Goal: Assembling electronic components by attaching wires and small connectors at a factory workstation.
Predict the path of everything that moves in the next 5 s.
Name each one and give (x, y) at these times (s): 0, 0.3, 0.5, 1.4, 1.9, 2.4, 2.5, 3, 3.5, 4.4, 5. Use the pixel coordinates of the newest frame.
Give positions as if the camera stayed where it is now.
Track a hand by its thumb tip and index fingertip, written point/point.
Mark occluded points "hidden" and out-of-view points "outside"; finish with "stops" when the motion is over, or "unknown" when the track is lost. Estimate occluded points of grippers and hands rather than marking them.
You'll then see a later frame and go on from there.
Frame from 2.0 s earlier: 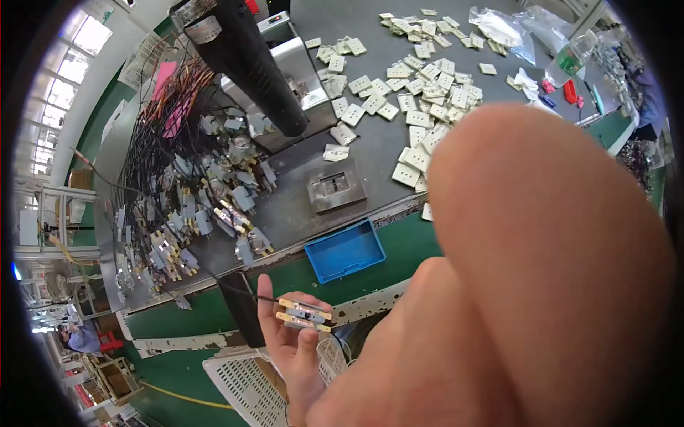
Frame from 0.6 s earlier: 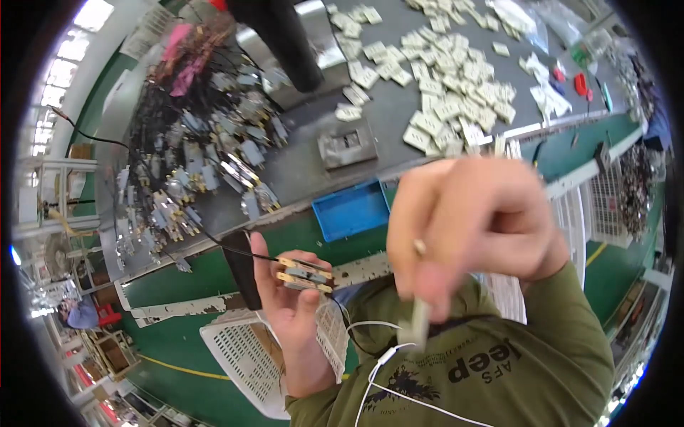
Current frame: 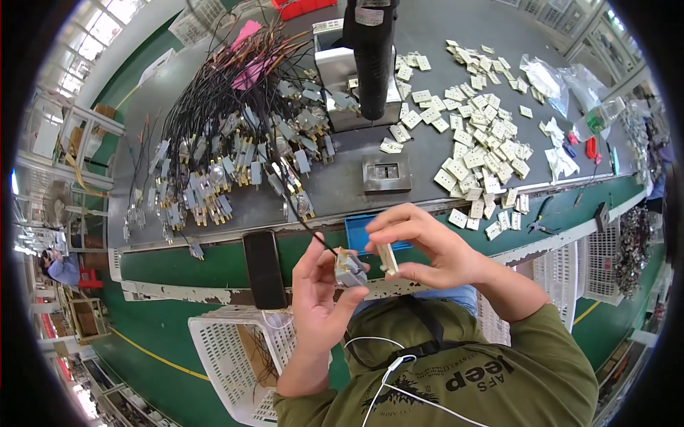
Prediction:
grey thermostat with black wire: (349, 268) (360, 265) (360, 264) (348, 266) (298, 299) (331, 290) (334, 292) (350, 284) (353, 296) (213, 355) hidden
grey thermostat with black wire: (292, 208) (292, 208) (292, 208) (292, 208) (292, 208) (292, 208) (292, 208) (292, 208) (292, 208) (292, 208) (276, 218)
white ceramic plate: (387, 257) (377, 265) (375, 266) (352, 263) (295, 304) (337, 295) (339, 298) (356, 287) (358, 300) hidden hidden
left hand: (368, 292)/(316, 240) (377, 290)/(336, 248) (376, 289)/(337, 250) (372, 276)/(347, 250) (284, 311)/(286, 285) (331, 307)/(318, 280) (336, 308)/(321, 284) (356, 295)/(334, 284) (357, 302)/(337, 287) (211, 339)/(211, 337) (291, 216)/(285, 202)
right hand: (391, 277)/(374, 238) (388, 277)/(368, 248) (388, 277)/(369, 255) (382, 279)/(358, 271) (376, 282)/(351, 273) (348, 298)/(325, 268) (353, 296)/(328, 269) (351, 310)/(332, 268) (369, 303)/(340, 275) (405, 238)/(392, 209) (407, 242)/(393, 223)

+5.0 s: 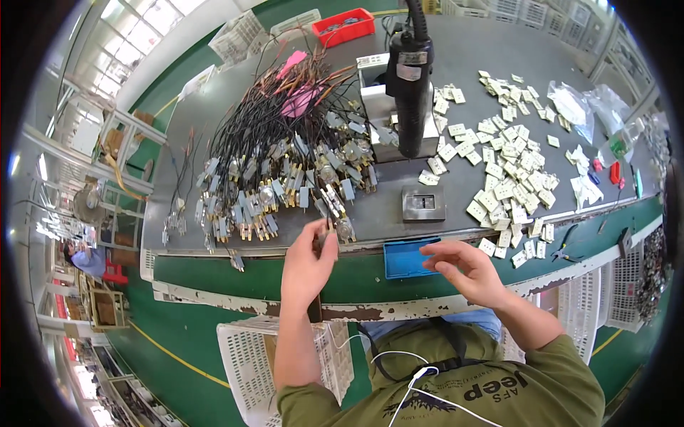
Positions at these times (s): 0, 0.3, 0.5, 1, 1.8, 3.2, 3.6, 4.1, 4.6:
grey thermostat with black wire: (321, 239) (426, 345) (423, 347) (379, 303) (379, 271) (386, 287) (395, 284) (397, 281) (387, 280)
white ceramic plate: (436, 165) (436, 165) (436, 165) (437, 169) (403, 264) (412, 277) (407, 284) (409, 284) (394, 284)
left hand: (335, 238)/(329, 225) (432, 355)/(424, 325) (439, 362)/(425, 330) (398, 314)/(372, 275) (395, 274)/(372, 249) (398, 308)/(375, 271) (403, 306)/(379, 269) (406, 302)/(385, 267) (404, 296)/(383, 261)
right hand: (439, 267)/(427, 250) (412, 273)/(392, 255) (427, 260)/(413, 232) (449, 179)/(441, 173) (416, 263)/(406, 261) (412, 291)/(399, 258) (413, 292)/(399, 266) (419, 288)/(400, 267) (413, 284)/(388, 275)

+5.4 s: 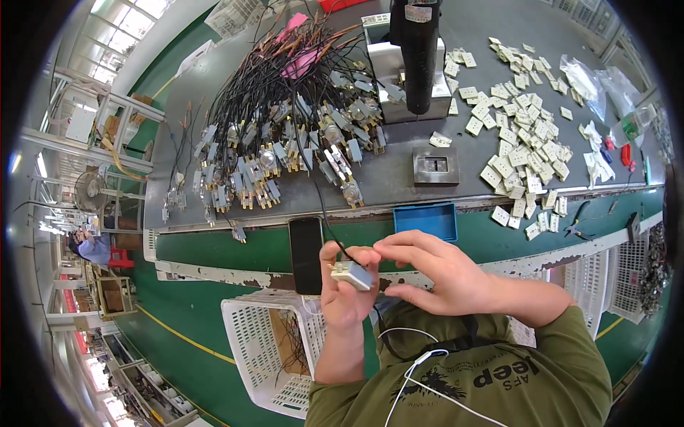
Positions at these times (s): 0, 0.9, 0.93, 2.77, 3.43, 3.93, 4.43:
grey thermostat with black wire: (353, 275) (408, 262) (409, 259) hidden hidden hidden hidden
grey thermostat with black wire: (352, 193) (352, 193) (352, 193) (344, 196) (345, 207) (426, 282) (396, 246)
white ceramic plate: (351, 282) (412, 270) (412, 265) hidden hidden hidden hidden
white ceramic plate: (473, 126) (473, 126) (473, 126) (473, 126) (473, 126) (472, 128) (464, 139)
left hand: (331, 291)/(331, 254) (319, 294)/(292, 257) (311, 295)/(285, 263) (356, 197)/(333, 187) (345, 202)/(333, 187) (424, 298)/(397, 252) (394, 259)/(363, 215)
right hand: (395, 291)/(380, 249) (421, 272)/(401, 244) (421, 269)/(404, 240) unknown

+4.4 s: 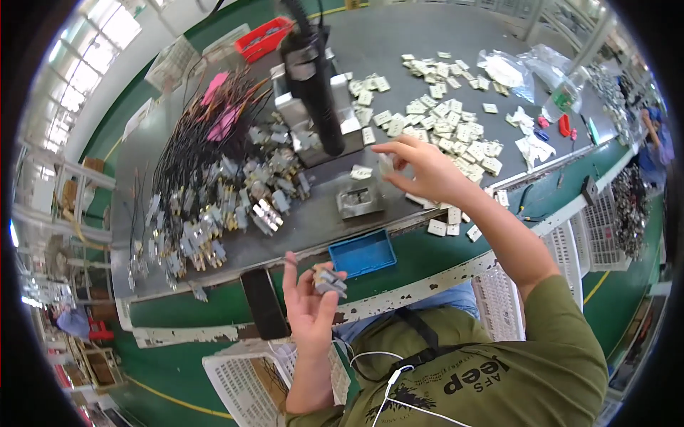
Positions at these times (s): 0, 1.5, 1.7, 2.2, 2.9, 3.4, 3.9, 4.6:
grey thermostat with black wire: (329, 283) (352, 279) (349, 278) (303, 305) (322, 317) (223, 371) hidden hidden
white ceramic plate: (386, 164) (363, 282) (359, 282) (302, 309) (328, 322) (223, 373) hidden hidden
left hand: (334, 293)/(299, 258) (359, 298)/(336, 268) (363, 298)/(338, 266) (294, 316)/(292, 294) (332, 325)/(315, 309) (222, 373)/(221, 365) (208, 324)/(195, 322) (219, 264)/(219, 247)
right hand: (397, 181)/(380, 156) (375, 287)/(345, 273) (375, 285)/(343, 274) (365, 290)/(338, 278) (344, 318)/(317, 294) (388, 259)/(372, 233) (403, 251)/(387, 233) (397, 265)/(381, 253)

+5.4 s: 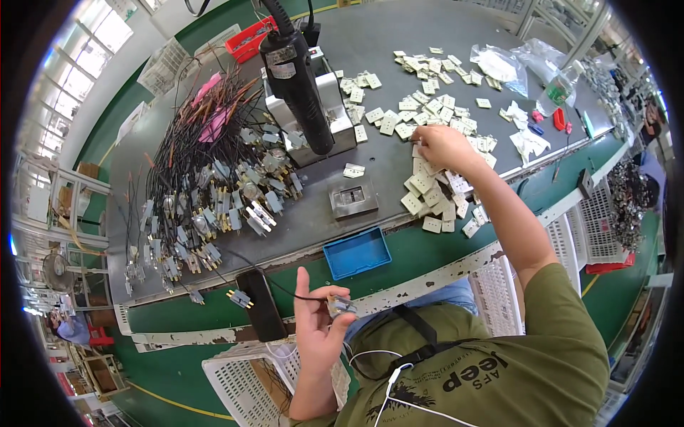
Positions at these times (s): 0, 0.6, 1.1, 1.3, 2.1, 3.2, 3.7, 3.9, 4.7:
grey thermostat with black wire: (341, 306) (342, 291) (338, 291) (338, 290) (339, 287) (252, 376) hidden hidden hidden
grey thermostat with black wire: (240, 298) (240, 298) (240, 298) (240, 298) (240, 298) (240, 298) (240, 298) (247, 295) (373, 321)
white ceramic plate: (418, 142) (364, 282) (352, 276) (356, 288) (348, 287) (251, 372) hidden hidden hidden
left hand: (357, 315)/(299, 269) (354, 305)/(300, 256) (354, 306)/(305, 264) (353, 307)/(321, 280) (364, 301)/(334, 272) (241, 379)/(241, 374) (233, 311)/(218, 307) (261, 290)/(249, 284) (386, 313)/(381, 304)
right hand: (426, 150)/(421, 143) (378, 270)/(363, 266) (368, 293)/(336, 257) (371, 293)/(342, 271) (368, 289)/(338, 279) (380, 264)/(361, 257) (381, 266)/(363, 257) (384, 266)/(366, 259) (284, 305)/(252, 257)

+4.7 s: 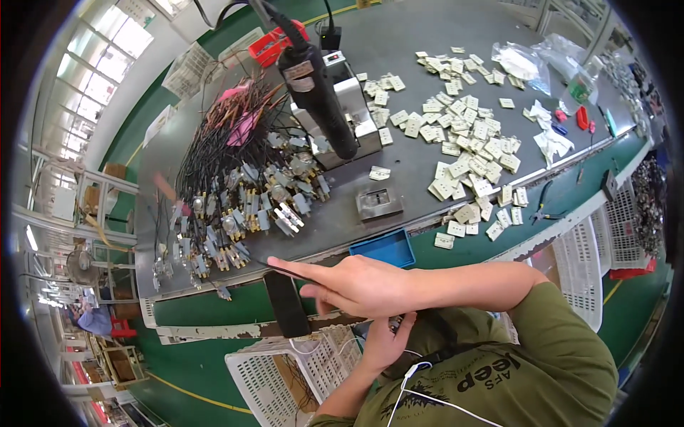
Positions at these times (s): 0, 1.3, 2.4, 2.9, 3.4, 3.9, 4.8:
grey thermostat with black wire: (395, 321) (350, 287) (348, 291) (350, 291) (339, 293) (326, 314) (264, 380)
white ceramic plate: (379, 173) (364, 278) (374, 289) (377, 288) (355, 285) (339, 318) (262, 380)
left hand: (409, 313)/(404, 305) (369, 297)/(326, 252) (368, 308)/(343, 281) (369, 307)/(350, 281) (364, 299)/(341, 280) (333, 327)/(318, 301) (258, 381)/(258, 372)
right hand: (309, 302)/(281, 256) (379, 290)/(360, 272) (381, 300)/(361, 277) (385, 294)/(360, 278) (374, 297)/(346, 291) (356, 326)/(336, 296) (396, 275)/(374, 259)

